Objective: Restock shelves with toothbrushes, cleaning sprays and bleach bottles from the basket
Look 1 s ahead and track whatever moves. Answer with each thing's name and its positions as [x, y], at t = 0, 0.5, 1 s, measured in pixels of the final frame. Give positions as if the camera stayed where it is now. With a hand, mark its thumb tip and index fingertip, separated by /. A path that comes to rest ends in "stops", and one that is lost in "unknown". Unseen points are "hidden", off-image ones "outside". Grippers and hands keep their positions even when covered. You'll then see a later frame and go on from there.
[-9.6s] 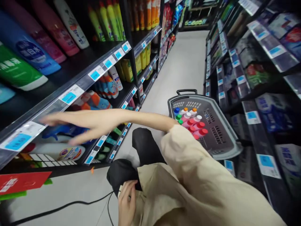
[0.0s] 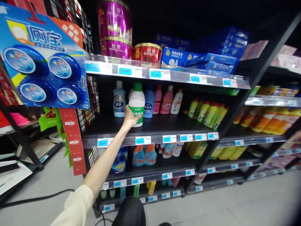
white disinfectant bottle with green cap and label: [137, 105] [138, 103] [137, 99]
left hand: [140, 116]/[130, 105] [142, 116]/[130, 104] [140, 109]/[126, 100]

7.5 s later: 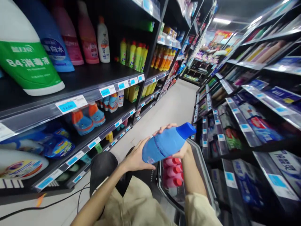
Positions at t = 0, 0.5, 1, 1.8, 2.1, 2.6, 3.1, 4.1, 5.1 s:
blue bleach bottle: [167, 143] [137, 138] [134, 136] [133, 137] [134, 138] [138, 139] [138, 141] [136, 142] [134, 140]
left hand: [153, 167]/[149, 137] [142, 161]/[127, 143] [139, 163]/[123, 142] [133, 168]/[121, 143] [133, 169]/[122, 145] [135, 170]/[126, 146] [137, 172]/[126, 147] [137, 173]/[124, 148] [140, 170]/[123, 144]
right hand: [173, 156]/[168, 128] [145, 129]/[130, 127] [143, 126]/[124, 126] [141, 125]/[124, 125] [142, 125]/[125, 126] [146, 128]/[129, 130] [146, 130]/[131, 128] [145, 130]/[128, 128] [139, 128]/[127, 128]

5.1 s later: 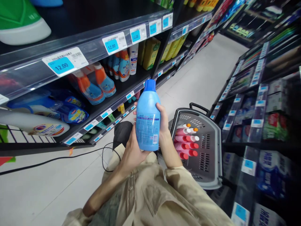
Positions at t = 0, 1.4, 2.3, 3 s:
blue bleach bottle: [148, 117] [145, 119] [145, 121] [144, 125]
left hand: [152, 147]/[135, 121] [145, 138]/[138, 123] [149, 143]/[136, 130] [143, 139]/[124, 126]
right hand: [156, 103]/[140, 102] [159, 103]/[141, 101] [160, 106]/[138, 100] [153, 134]/[128, 109]

